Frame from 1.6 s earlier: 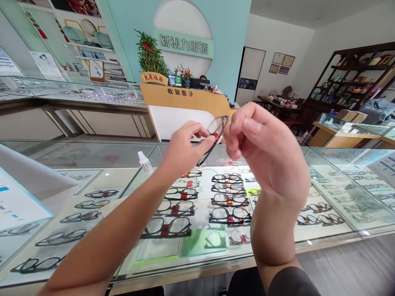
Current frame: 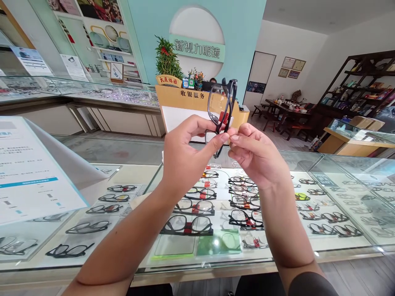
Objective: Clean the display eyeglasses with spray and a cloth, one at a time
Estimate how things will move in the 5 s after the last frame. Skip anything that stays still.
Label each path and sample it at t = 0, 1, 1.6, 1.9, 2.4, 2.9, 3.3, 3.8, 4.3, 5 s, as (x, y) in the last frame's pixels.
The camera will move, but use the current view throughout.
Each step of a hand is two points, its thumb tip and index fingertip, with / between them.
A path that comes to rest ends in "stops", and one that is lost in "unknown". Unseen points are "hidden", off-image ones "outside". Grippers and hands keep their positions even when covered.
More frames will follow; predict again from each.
black-framed eyeglasses with red tag: (222, 117) (221, 117) (217, 120) (216, 117) (223, 124) (224, 124) (225, 125) (227, 125) (213, 109) (193, 95)
left hand: (228, 134)/(219, 133) (224, 129)/(216, 128) (216, 129)/(210, 129) (211, 125)/(206, 127) (223, 133)/(217, 133) (223, 134)/(218, 134) (225, 134)/(219, 135) (227, 134)/(219, 135) (210, 115)/(203, 121) (195, 106)/(184, 112)
right hand: (228, 137)/(248, 138) (221, 131)/(226, 137) (255, 120)/(259, 124) (252, 121)/(259, 121) (234, 138)/(239, 138) (228, 145)/(236, 135) (226, 144)/(233, 140) (227, 135)/(233, 132) (236, 128)/(241, 134) (224, 150)/(239, 164)

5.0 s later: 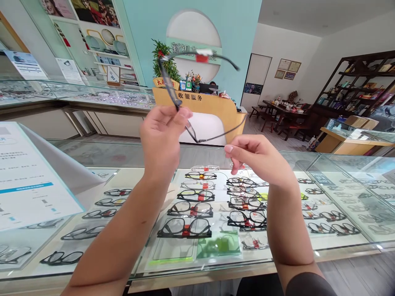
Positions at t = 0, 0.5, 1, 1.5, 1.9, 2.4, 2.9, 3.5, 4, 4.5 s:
black-framed eyeglasses with red tag: (188, 99) (222, 123) (235, 123) (234, 125) (242, 121) (243, 123) (222, 141) (213, 161) (206, 166) (207, 166)
small white spray bottle: hidden (165, 159) (165, 159) (165, 159) (163, 160) (162, 161) (170, 160) (178, 171) (184, 172) (189, 173)
left hand: (190, 110)/(180, 115) (227, 138)/(218, 136) (218, 128)/(219, 129) (215, 123)/(223, 125) (194, 117)/(190, 130) (171, 158)/(161, 155) (179, 156)/(177, 160) (169, 147)/(186, 176) unknown
right hand: (219, 152)/(235, 165) (212, 150)/(212, 139) (219, 134)/(221, 134) (218, 136)/(213, 132) (228, 128)/(228, 140) (235, 127)/(225, 139) (221, 144)/(210, 155) (213, 164)/(204, 175) (205, 171)/(197, 181) (205, 170)/(198, 181)

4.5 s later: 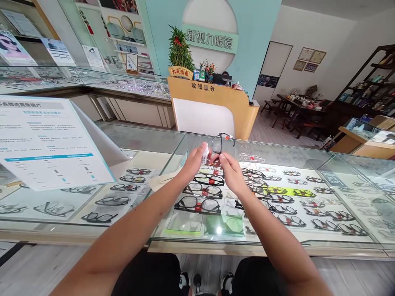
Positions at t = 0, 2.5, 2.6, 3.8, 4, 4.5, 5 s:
black-framed eyeglasses with red tag: (220, 150) (227, 151) (227, 151) (223, 151) (222, 151) (230, 149) (232, 149)
small white spray bottle: (205, 155) (178, 148) stops
beige cleaning cloth: (161, 181) hidden hidden (202, 153) (205, 155) (211, 157) (212, 159)
right hand: (219, 153)/(212, 163) (227, 150)/(219, 156) (226, 150)/(219, 157) (224, 152)/(215, 161) (225, 152)/(215, 160) (232, 148)/(224, 152) (235, 146)/(226, 151)

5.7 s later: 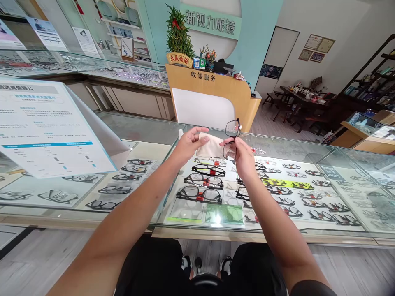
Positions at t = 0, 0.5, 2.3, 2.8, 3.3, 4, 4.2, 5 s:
black-framed eyeglasses with red tag: (232, 139) (232, 139) (236, 139) (224, 143) (227, 142) (230, 142) (223, 145) (217, 146)
beige cleaning cloth: (210, 146) (212, 148) (211, 144) (207, 153) (213, 151) (209, 143) (206, 141) (206, 137)
left hand: (211, 138)/(209, 132) (214, 143)/(210, 136) (206, 133)/(199, 135) (212, 142)/(207, 136) stops
right hand: (235, 138)/(225, 143) (235, 138)/(225, 143) (237, 137)/(228, 143) (225, 144)/(215, 154) (229, 140)/(221, 149) (228, 141)/(222, 150) (221, 146)/(216, 157) (216, 149)/(211, 159)

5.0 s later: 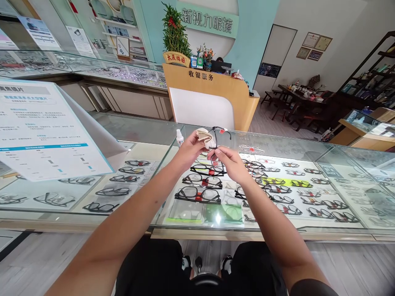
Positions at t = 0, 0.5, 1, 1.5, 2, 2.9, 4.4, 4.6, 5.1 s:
black-framed eyeglasses with red tag: (215, 146) (217, 146) (218, 145) (215, 148) (215, 149) (219, 151) (217, 154) (216, 153) (208, 151)
beige cleaning cloth: (204, 137) (211, 137) (213, 139) (211, 139) (208, 139) (213, 139) (212, 140) (210, 139) (202, 137)
left hand: (211, 142)/(208, 137) (213, 140)/(212, 129) (216, 141)/(213, 146) (217, 145)/(207, 152) (209, 135)/(211, 147) (213, 139)/(208, 134) (217, 145)/(212, 147) (218, 146)/(212, 145) (208, 134)/(207, 147)
right hand: (214, 149)/(209, 159) (214, 148)/(210, 159) (214, 149)/(210, 159) (212, 151)/(207, 161) (212, 150)/(207, 162) (217, 146)/(210, 156) (216, 148)/(212, 159) (214, 149)/(211, 162) (207, 155)/(200, 168)

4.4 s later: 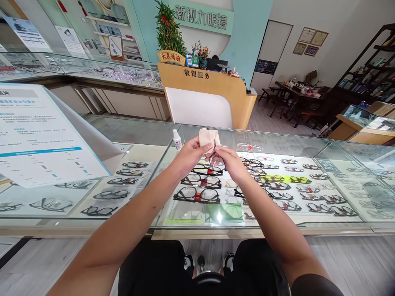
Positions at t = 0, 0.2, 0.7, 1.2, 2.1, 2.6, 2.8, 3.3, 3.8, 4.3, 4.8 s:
black-framed eyeglasses with red tag: (214, 154) (213, 153) (205, 150) (212, 146) (218, 151) (210, 155) (207, 152) (210, 150) (212, 156) (208, 156) (213, 148)
beige cleaning cloth: (209, 140) (207, 139) (198, 137) (204, 137) (211, 138) (204, 138) (199, 137) (200, 138) (206, 138) (201, 138) (205, 140)
left hand: (215, 144)/(210, 146) (215, 145)/(210, 145) (204, 133)/(204, 147) (207, 138)/(207, 141) (214, 145)/(213, 145) (213, 139)/(210, 143) (208, 134)/(204, 146) (206, 134)/(204, 147) (215, 146)/(213, 143) (208, 137)/(207, 145) (209, 146)/(212, 146)
right hand: (213, 148)/(210, 159) (211, 149)/(209, 161) (204, 155)/(198, 168) (213, 147)/(208, 163) (216, 145)/(211, 158) (208, 151)/(202, 165) (205, 154)/(198, 167) (206, 153)/(200, 168) (211, 148)/(207, 164) (207, 152)/(202, 168) (214, 147)/(210, 163)

